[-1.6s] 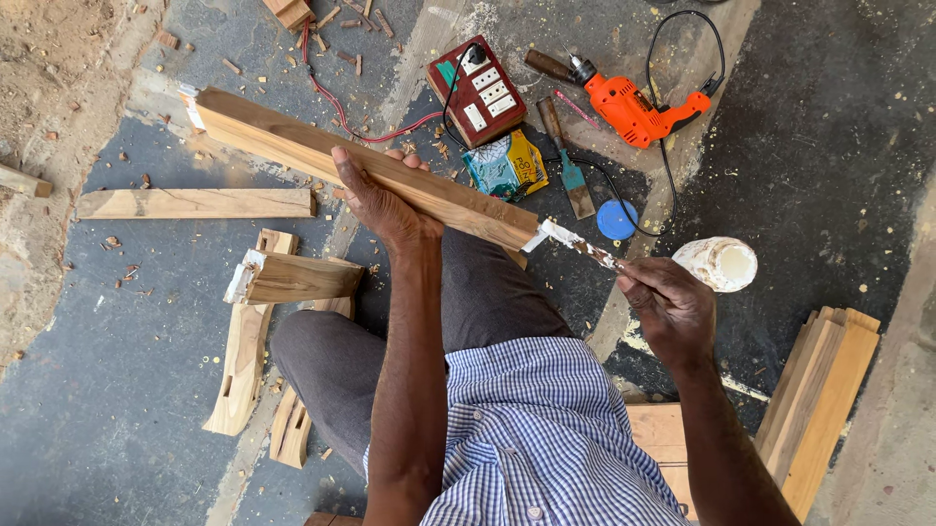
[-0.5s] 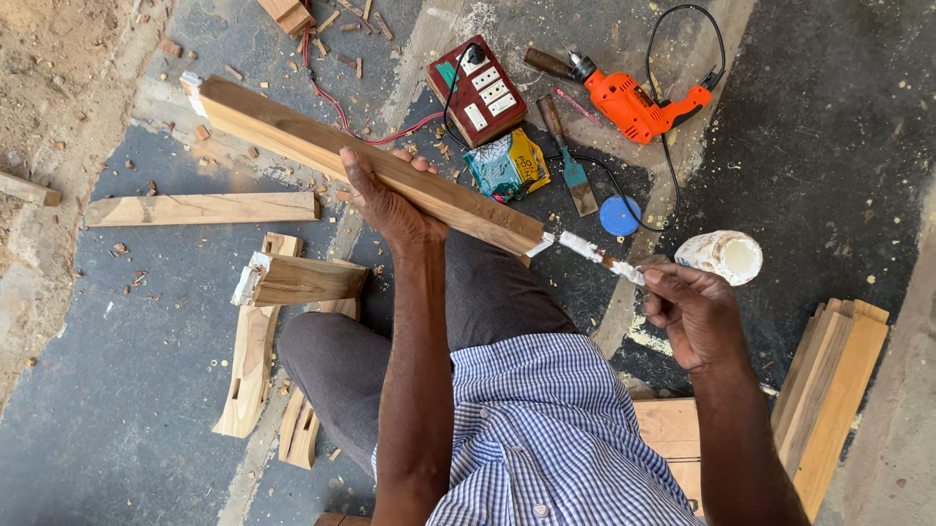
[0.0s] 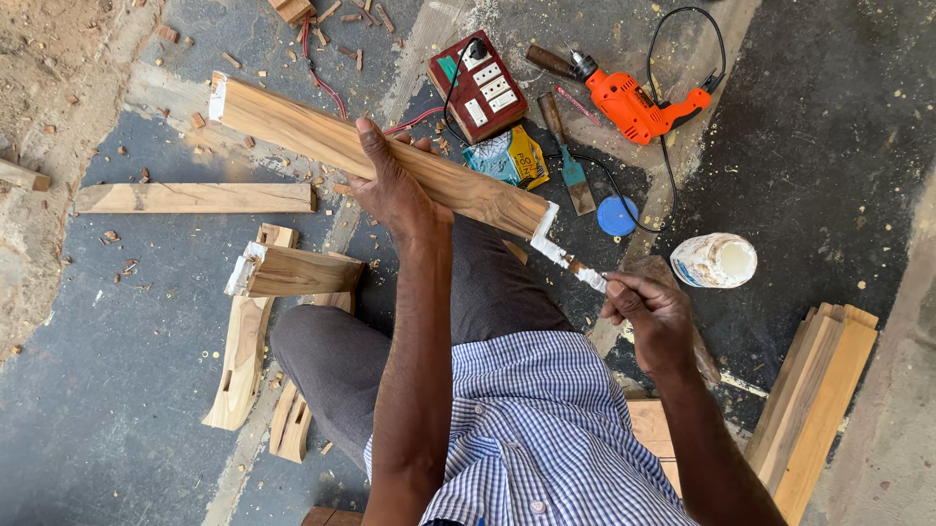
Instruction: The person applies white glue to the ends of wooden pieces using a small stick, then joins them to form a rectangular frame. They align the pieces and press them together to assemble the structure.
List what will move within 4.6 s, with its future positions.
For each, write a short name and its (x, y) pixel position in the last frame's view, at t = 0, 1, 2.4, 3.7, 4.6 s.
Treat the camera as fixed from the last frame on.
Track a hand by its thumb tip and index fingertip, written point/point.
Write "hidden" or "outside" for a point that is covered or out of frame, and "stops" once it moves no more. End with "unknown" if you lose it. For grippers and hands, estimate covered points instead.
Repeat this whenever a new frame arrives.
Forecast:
narrow wooden rail with tenons: (380, 161) (397, 164) (405, 180) (282, 113) outside
small glue stick: (576, 267) (600, 238) (601, 249) hidden hidden
left hand: (363, 127)/(374, 146) (413, 148)/(359, 159) (383, 157)/(381, 153) (329, 146)/(303, 103) outside
right hand: (616, 289)/(609, 277) (634, 266)/(630, 250) (632, 285)/(635, 268) (728, 275)/(728, 274) (328, 363)/(315, 340)

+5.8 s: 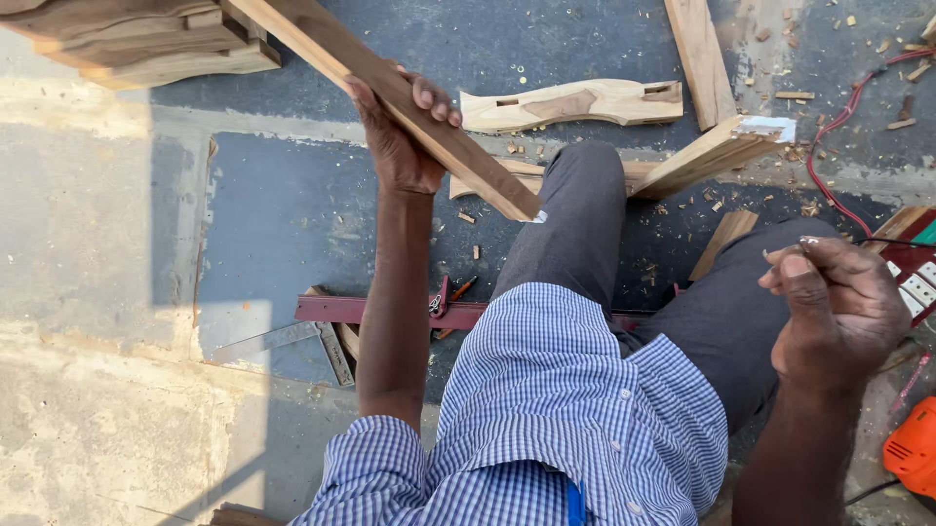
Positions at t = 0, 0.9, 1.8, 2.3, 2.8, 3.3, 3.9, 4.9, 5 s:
narrow wooden rail with tenons: (383, 95) (401, 140) (480, 136) (509, 162) (542, 141) (505, 121) (504, 130) (492, 162) (494, 156)
left hand: (342, 96)/(400, 77) (394, 163)/(442, 155) (501, 156)/(520, 143) (519, 196)/(529, 165) (494, 95)/(491, 57) (526, 144)/(513, 93) (522, 150)/(512, 104) (510, 180)/(502, 151) (510, 174)/(502, 148)
right hand: (792, 263)/(805, 259) (545, 247)/(539, 225) (534, 198)/(525, 180) (558, 195)/(519, 208) (548, 183)/(540, 158) (491, 177)/(500, 152) (491, 180)/(501, 158) (575, 118)/(570, 65) (566, 105)/(566, 55)

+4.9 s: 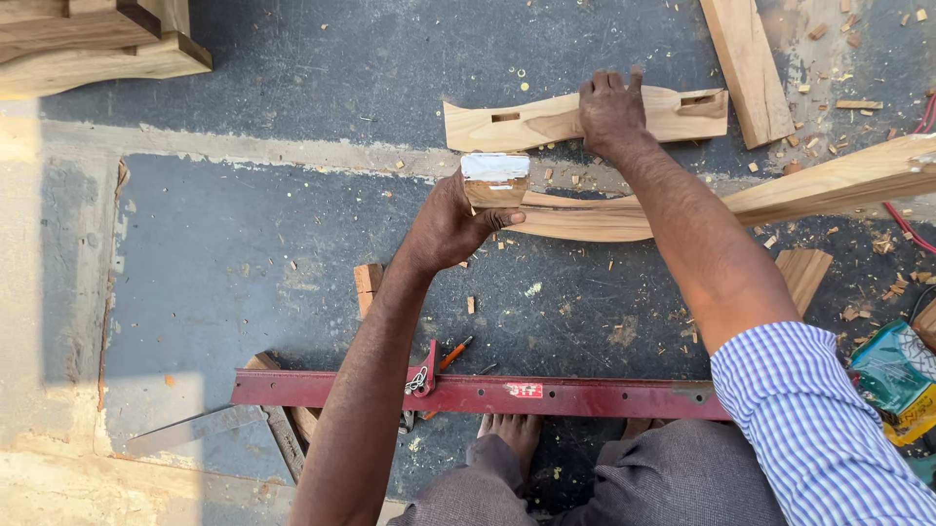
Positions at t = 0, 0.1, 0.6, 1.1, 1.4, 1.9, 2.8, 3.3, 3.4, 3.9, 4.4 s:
narrow wooden rail with tenons: (496, 193) (498, 184) (514, 162) (516, 156) (517, 157) (499, 232) (499, 156) (494, 194) stops
wide wooden rail with tenons: (841, 183) (841, 183) (841, 183) (841, 183) (841, 183) (841, 183) (841, 183) (841, 183) (841, 183) (841, 183) (793, 190)
curved wooden side piece with mortises: (585, 115) (581, 99) outside (738, 58) (746, 82) (805, 102) (809, 123) (709, 157) (715, 154) (698, 133) (672, 118)
left hand: (523, 218)/(509, 178) (523, 210)/(509, 174) (539, 184)/(525, 129) (542, 175)/(528, 110) (543, 175)/(527, 123) (550, 218)/(494, 69) (538, 151)/(489, 130) (572, 201)/(512, 152) (596, 230)/(626, 43) (604, 199)/(598, 52) (586, 188)/(577, 46)
right hand: (589, 132)/(584, 67) (580, 117)/(582, 54) (749, 9)/outside (730, 74)/(650, 25) (753, 87)/(667, 41) (726, 104)/(661, 63) (710, 117)/(652, 75) (654, 140)/(610, 100) (640, 161)/(601, 113) (765, 196)/(887, 160) (779, 166)/(879, 143)

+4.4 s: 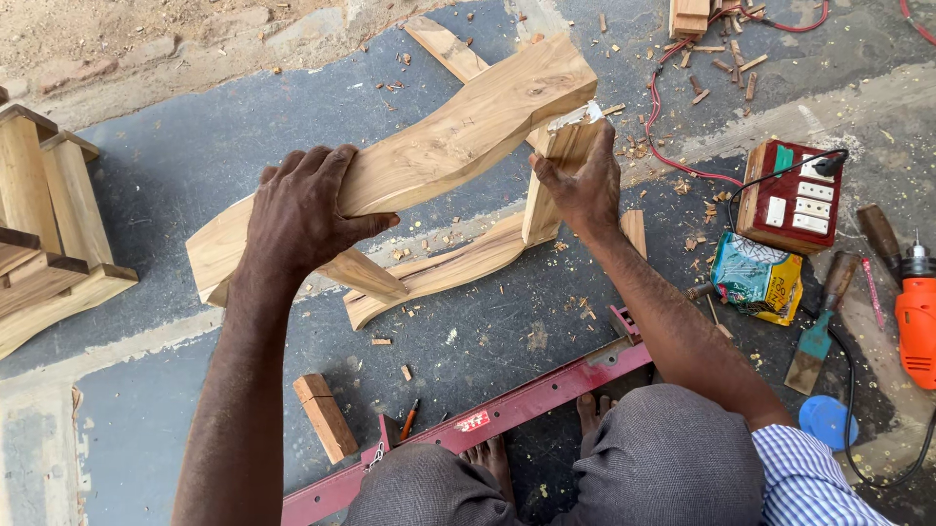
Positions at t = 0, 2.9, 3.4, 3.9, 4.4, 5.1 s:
narrow wooden rail with tenons: (351, 269) (351, 269) (351, 269) (417, 265) (466, 292) (456, 293)
wide wooden rail with tenons: (559, 172) (547, 153) (547, 153) hidden hidden (397, 167)
curved wooden side piece with mortises: (398, 168) hidden (395, 140) (287, 269) (342, 274) (336, 266)
curved wooden side piece with dark grain: (446, 269) (446, 269) (453, 266) (543, 203) (544, 220) (522, 206)
right hand: (531, 163)/(590, 122) (522, 235)/(525, 234) (485, 252)/(493, 252) (556, 162)/(579, 122) (522, 171)/(532, 144) (555, 304)/(573, 265)

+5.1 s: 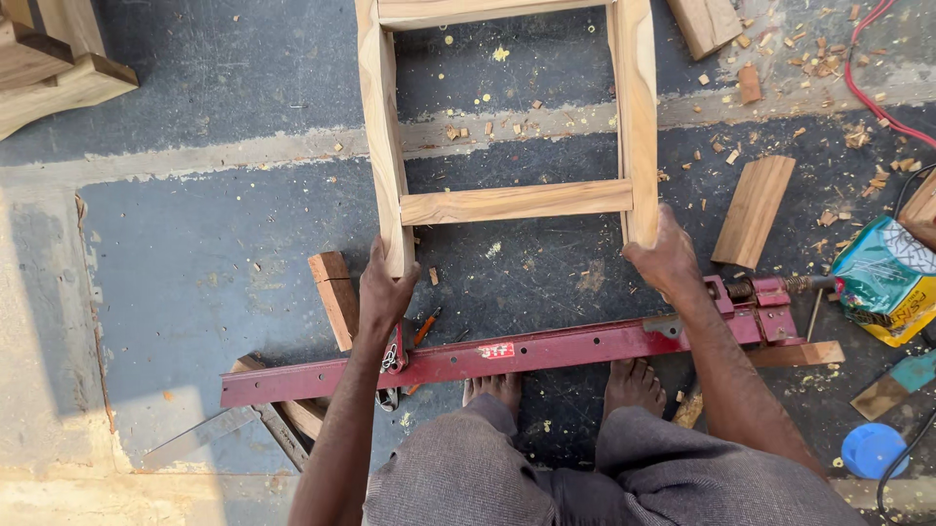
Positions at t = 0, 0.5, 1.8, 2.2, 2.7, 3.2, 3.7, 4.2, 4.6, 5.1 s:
narrow wooden rail with tenons: (516, 202) (527, 36) (527, 19) (532, 122) (524, 190) (522, 195) (522, 218) (520, 210) stops
wide wooden rail with tenons: (490, 6) outside outside hidden hidden hidden hidden hidden hidden hidden
curved wooden side piece with mortises: (380, 124) (335, 43) (333, 35) (363, 100) (388, 141) (387, 145) (385, 175) (383, 171) stops
curved wooden side piece with dark grain: (635, 110) outside outside (683, 71) (642, 119) (639, 121) (637, 149) (639, 155) (635, 149) (636, 140)
left hand: (417, 258)/(374, 229) (334, 95)/(267, 68) (334, 74)/(241, 21) (383, 196)/(321, 163) (416, 262)/(382, 236) (404, 148)/(370, 142) (403, 176)/(375, 162) (402, 165)/(378, 150) (403, 168)/(376, 147) (377, 135)/(370, 137)
right hand: (625, 244)/(662, 202) (742, 52)/(790, 15) (753, 28)/outside (707, 162)/(754, 123) (641, 242)/(672, 206) (628, 141)/(664, 109) (620, 157)/(658, 120) (618, 149)/(666, 108) (611, 136)/(653, 103) (617, 119)/(652, 97)

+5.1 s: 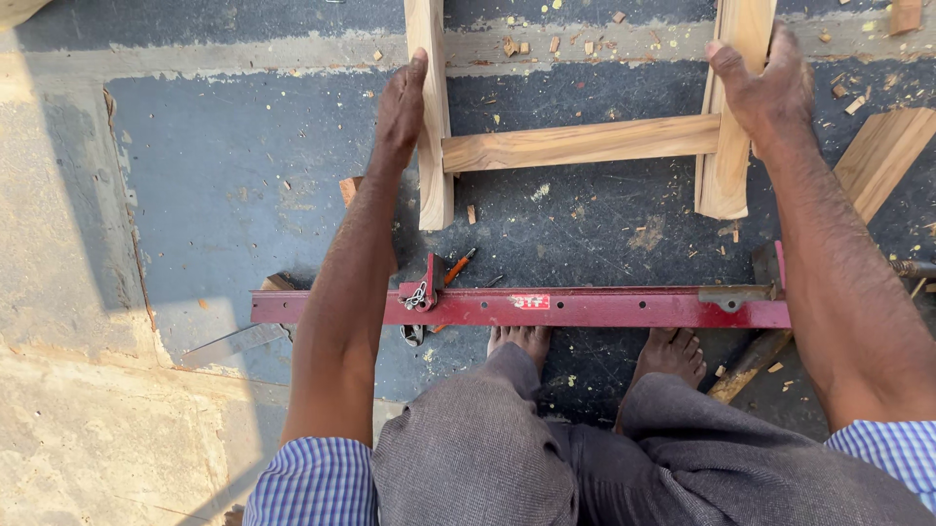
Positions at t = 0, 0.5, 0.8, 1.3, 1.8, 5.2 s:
narrow wooden rail with tenons: (581, 143) (572, 160) (574, 169) (584, 177) (565, 158) (567, 160)
curved wooden side piece with mortises: (427, 80) (422, 52) (425, 58) (432, 66) (428, 57) (407, 99)
curved wooden side piece with dark grain: (736, 73) (736, 53) (743, 49) (760, 46) (738, 58) (725, 62)
left hand: (427, 40)/(417, 44) (447, 17)/outside (443, 33)/outside (446, 45)/(408, 7) (385, 41)/(362, 23) (436, 226)/(405, 214)
right hand: (718, 44)/(767, 18) outside (732, 9)/outside (744, 9)/outside outside unknown

